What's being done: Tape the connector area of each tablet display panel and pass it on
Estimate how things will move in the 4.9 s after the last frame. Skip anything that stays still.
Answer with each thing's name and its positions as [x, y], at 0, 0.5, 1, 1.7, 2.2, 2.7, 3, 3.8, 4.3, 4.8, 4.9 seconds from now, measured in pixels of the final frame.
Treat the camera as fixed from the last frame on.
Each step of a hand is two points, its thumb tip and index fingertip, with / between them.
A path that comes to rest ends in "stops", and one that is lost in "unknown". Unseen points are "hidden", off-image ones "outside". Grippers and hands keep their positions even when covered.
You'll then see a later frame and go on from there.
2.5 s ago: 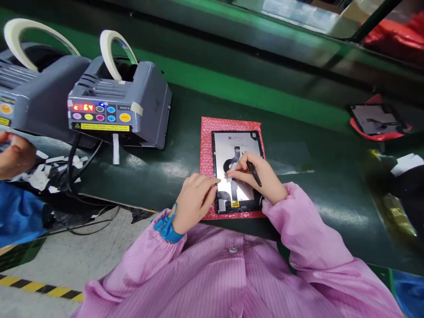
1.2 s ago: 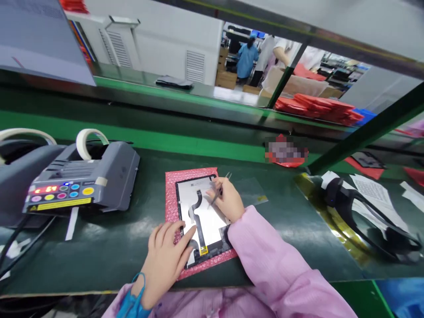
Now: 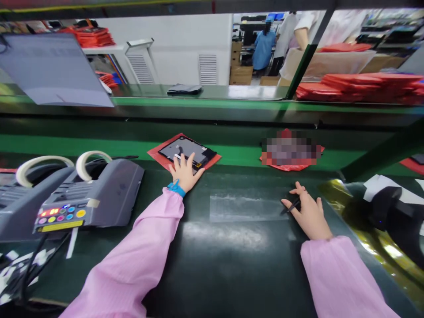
black tweezers: [292, 205] [305, 162] [265, 136] [240, 194] [260, 199] [264, 198] [290, 213] [299, 220] [292, 218] stops
tablet display panel: [186, 153] [176, 137] [130, 143] [130, 143] [130, 143] [130, 143] [130, 143] [130, 143] [130, 143] hidden hidden
red bubble wrap bag: [184, 155] [172, 140] [130, 146] [130, 146] [130, 146] [130, 146] [130, 146] [130, 146] [130, 146] hidden hidden
tablet display panel: [291, 148] [277, 146] [244, 134] [209, 192] [219, 194] [206, 199] [200, 196] [207, 198] [212, 199] stops
red bubble wrap bag: [291, 154] [275, 150] [241, 143] [194, 189] [203, 211] [207, 208] [201, 204] [207, 204] [211, 204] stops
left hand: [202, 169]/[191, 154] [199, 140]/[188, 136] [203, 156]/[208, 155] [201, 181]/[207, 179] [195, 184]/[204, 184] [194, 198]/[197, 185] [187, 195]/[190, 182] unknown
right hand: [284, 199]/[288, 196] [309, 161]/[299, 157] [263, 138]/[266, 137] [225, 192]/[242, 191] [241, 194]/[255, 196] [251, 196]/[264, 194] [273, 210]/[283, 206] [281, 205]/[286, 209] [274, 206]/[287, 213] stops

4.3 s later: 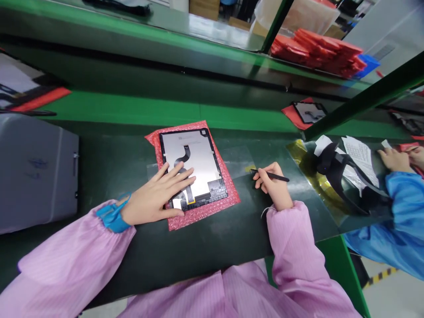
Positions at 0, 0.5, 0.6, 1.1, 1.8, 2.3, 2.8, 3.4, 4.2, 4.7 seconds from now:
black tweezers: [272, 176] [273, 175] [272, 176] [237, 208] [223, 211] [222, 212] [222, 211] [227, 208] [237, 208] [212, 196]
white tape strip: outside outside outside outside outside outside outside outside [116, 220] [187, 197]
small yellow tape piece: [249, 169] [249, 169] [247, 170] [204, 198] [195, 201] stops
left hand: [185, 210]/[197, 180] [191, 219]/[199, 185] [191, 220]/[197, 188] [183, 211]/[194, 198] [179, 203]/[192, 198] [180, 203]/[192, 198] [181, 203]/[195, 202] [186, 208]/[194, 209] unknown
right hand: [258, 167]/[266, 172] [258, 166]/[267, 173] [258, 168]/[267, 174] [221, 198]/[229, 205] [205, 203]/[213, 209] [203, 205]/[211, 211] [204, 204]/[211, 211] [209, 198]/[218, 204] [220, 197]/[227, 202] [185, 210]/[200, 198]

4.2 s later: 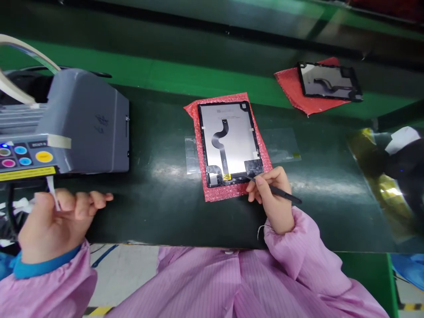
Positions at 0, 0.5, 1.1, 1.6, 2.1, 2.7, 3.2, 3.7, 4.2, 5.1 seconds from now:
black tweezers: [277, 191] [255, 173] [233, 135] [231, 127] [245, 120] [268, 109] [276, 132] [337, 119] [265, 144] [329, 162]
tablet display panel: [329, 81] [329, 81] [329, 81] [329, 81] [270, 79] [223, 78] [239, 134] [281, 122] [229, 148] [224, 151]
red bubble wrap bag: [315, 87] [315, 87] [315, 87] [315, 87] [257, 93] [208, 99] [193, 107] [219, 148] [221, 156] [225, 155]
white tape strip: [160, 179] [222, 170] [210, 142] [208, 146] [212, 140] hidden hidden hidden hidden hidden
right hand: [258, 176]/[264, 183] [224, 182]/[238, 173] [206, 142]/[228, 137] [208, 135]/[229, 127] unknown

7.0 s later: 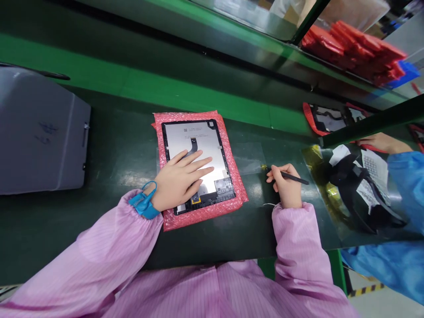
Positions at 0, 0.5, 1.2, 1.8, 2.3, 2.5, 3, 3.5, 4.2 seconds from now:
black tweezers: [288, 176] [278, 190] [231, 216] [230, 217] [231, 216] [230, 216] [243, 217] [246, 220] [206, 164]
white tape strip: outside outside outside outside outside outside outside [7, 214] [188, 173]
small yellow tape piece: [263, 167] [247, 172] [198, 202] stops
left hand: [200, 180]/[213, 171] [201, 177]/[212, 168] [182, 201]/[200, 193] [182, 200]/[202, 192] [179, 201]/[200, 197] [175, 202]/[200, 204] [159, 211]/[174, 191] [43, 230]/[79, 236] [171, 195]/[185, 191]
right hand: [271, 165]/[277, 174] [258, 174]/[266, 183] [209, 203]/[218, 211] [207, 204]/[215, 212] [207, 203]/[216, 211] [207, 203]/[217, 211] [226, 200]/[231, 210] [229, 202]/[228, 207] [171, 168]/[203, 163]

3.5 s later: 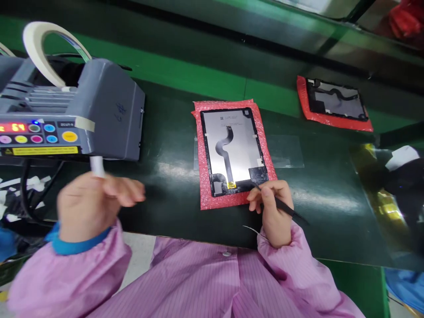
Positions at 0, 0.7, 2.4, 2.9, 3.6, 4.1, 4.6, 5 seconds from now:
black tweezers: [282, 205] [246, 145] [362, 262] [317, 193] [266, 118] [306, 121] [397, 129] [361, 192]
tablet display panel: [234, 151] [234, 151] [234, 151] [234, 151] [234, 151] [238, 133] [244, 17] [244, 17]
red bubble wrap bag: [234, 155] [234, 155] [234, 155] [234, 155] [234, 155] [239, 136] [241, 29] [241, 29]
tablet display panel: [337, 100] [337, 100] [337, 100] [337, 100] [337, 100] [295, 43] outside [266, 167]
red bubble wrap bag: [333, 105] [333, 105] [333, 105] [333, 105] [333, 105] [285, 60] [371, 119] [263, 183]
clear plastic backing sheet: [284, 152] [284, 152] [302, 202] hidden hidden hidden hidden hidden
sheet of yellow tape pieces: hidden hidden [374, 195] [374, 195] [374, 195] [374, 195] [374, 195] [387, 187]
white tape strip: [97, 167] [221, 155] [214, 142] [214, 142] [214, 142] [214, 142] hidden hidden
left hand: [123, 180]/[143, 191] [208, 172]/[219, 172] [232, 189]/[246, 180] [230, 188]/[245, 180] [225, 190]/[245, 184] [228, 173]/[249, 166] unknown
right hand: [265, 186]/[262, 191] [213, 146]/[240, 145] [340, 241]/[363, 263] unknown

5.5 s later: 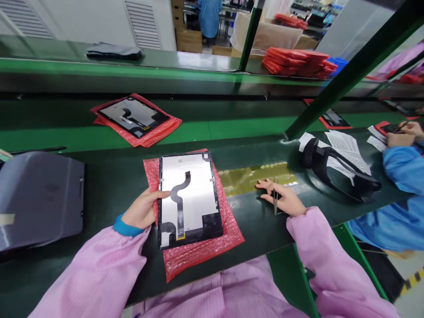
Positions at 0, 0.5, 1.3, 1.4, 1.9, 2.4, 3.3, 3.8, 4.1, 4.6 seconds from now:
black tweezers: [275, 199] [273, 182] [266, 187] [257, 194] [223, 225] [220, 227] [238, 223] [235, 224] [203, 213] [196, 188]
tablet display panel: [189, 198] [196, 195] stops
red bubble wrap bag: [194, 214] [199, 208] [198, 203] stops
white tape strip: outside outside outside outside outside outside outside [53, 253] [183, 235] [180, 200]
small yellow tape piece: hidden hidden [244, 184] [235, 191] [198, 227] stops
left hand: [173, 194]/[178, 177] [175, 185]/[166, 169] [192, 233]/[195, 201] [189, 230]/[193, 202] [182, 235]/[195, 220] [182, 233]/[197, 219] [112, 252]/[147, 221] [76, 256]/[93, 259] [196, 243]/[204, 232] [179, 218]/[186, 213]
right hand: [261, 195]/[271, 197] [257, 173]/[258, 175] [249, 180]/[258, 187] [242, 187]/[251, 195] [205, 222]/[215, 229] [201, 222]/[212, 229] [224, 214]/[230, 220] [219, 217]/[217, 214] [174, 228]/[195, 216] [173, 197]/[193, 189]

